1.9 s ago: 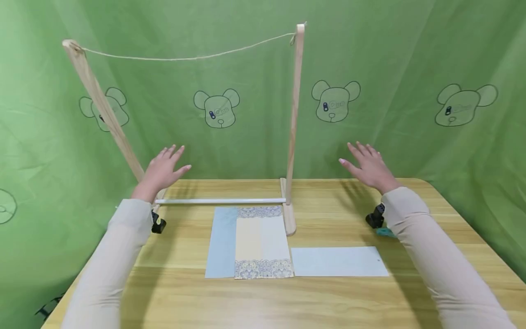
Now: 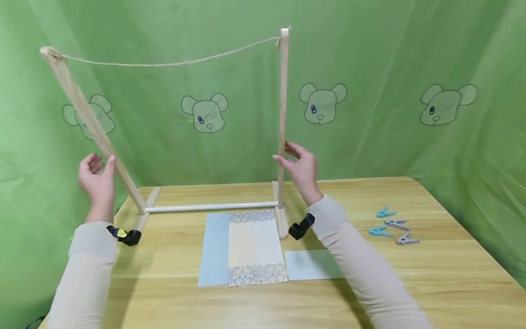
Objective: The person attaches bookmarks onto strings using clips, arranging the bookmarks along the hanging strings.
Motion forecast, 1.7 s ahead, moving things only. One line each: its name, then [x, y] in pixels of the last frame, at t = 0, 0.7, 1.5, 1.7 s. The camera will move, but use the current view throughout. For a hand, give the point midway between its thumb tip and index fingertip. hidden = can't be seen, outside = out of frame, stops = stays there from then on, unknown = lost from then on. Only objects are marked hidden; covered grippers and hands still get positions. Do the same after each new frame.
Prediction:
left hand: [120, 153] [137, 164] stops

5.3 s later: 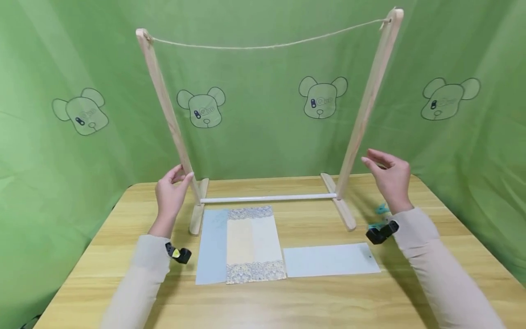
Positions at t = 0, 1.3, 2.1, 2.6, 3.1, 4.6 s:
lavender clip: [399, 221] [399, 221] [395, 219] [394, 220] [395, 219] [391, 205]
left hand: [202, 168] [213, 237] [219, 246] [222, 248] [220, 245] [209, 243]
right hand: [377, 155] [410, 202] [415, 216] [412, 217] [412, 218] [413, 200]

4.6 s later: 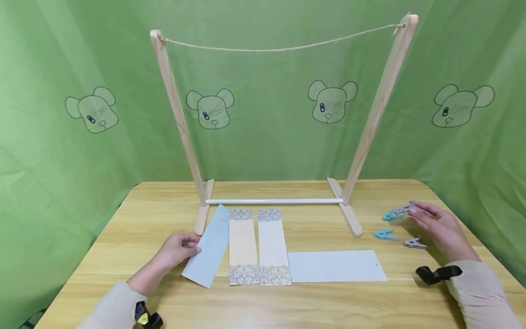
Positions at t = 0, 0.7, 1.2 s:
light blue bookmark: [209, 247] [200, 221] [211, 178]
lavender clip: [400, 212] [379, 188] [349, 161]
left hand: [214, 244] [201, 220] [209, 189]
right hand: [422, 207] [394, 182] [362, 155]

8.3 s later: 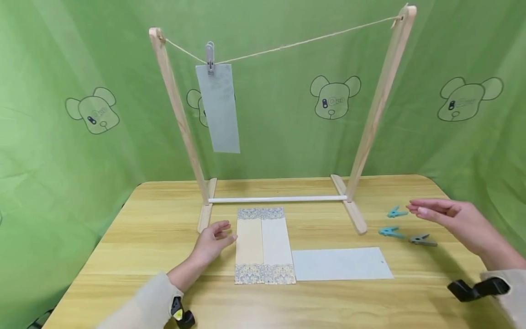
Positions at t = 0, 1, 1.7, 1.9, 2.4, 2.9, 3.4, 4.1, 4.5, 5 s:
cream bookmark with patterned ends: [249, 244] [249, 244] [245, 242] [244, 241] [243, 241] [243, 240] [240, 237] [242, 212] [250, 186] [256, 163]
lavender clip: [422, 240] [422, 240] [422, 240] [421, 240] [418, 241] [422, 238] [419, 226] [382, 187] [361, 155] [336, 114]
left hand: [246, 228] [251, 238] [251, 241] [252, 242] [248, 246] [245, 244] [237, 237] [239, 221] [248, 203] [255, 185]
right hand: [425, 205] [439, 231] [436, 236] [435, 237] [435, 239] [441, 233] [430, 217] [397, 181] [374, 148] [349, 107]

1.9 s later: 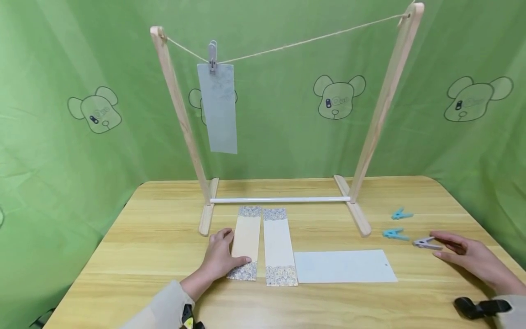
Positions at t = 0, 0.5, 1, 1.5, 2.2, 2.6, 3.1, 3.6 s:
cream bookmark with patterned ends: [246, 242] [244, 242] [245, 241] [242, 238] [243, 212] [252, 187] [258, 164] [258, 146]
lavender clip: [427, 243] [424, 245] [428, 241] [424, 229] [387, 189] [365, 157] [341, 114] [307, 71]
left hand: [254, 243] [249, 247] [246, 245] [238, 238] [240, 222] [250, 203] [257, 185] [261, 170]
right hand: [440, 240] [441, 242] [447, 236] [436, 219] [403, 183] [379, 149] [353, 107] [320, 66]

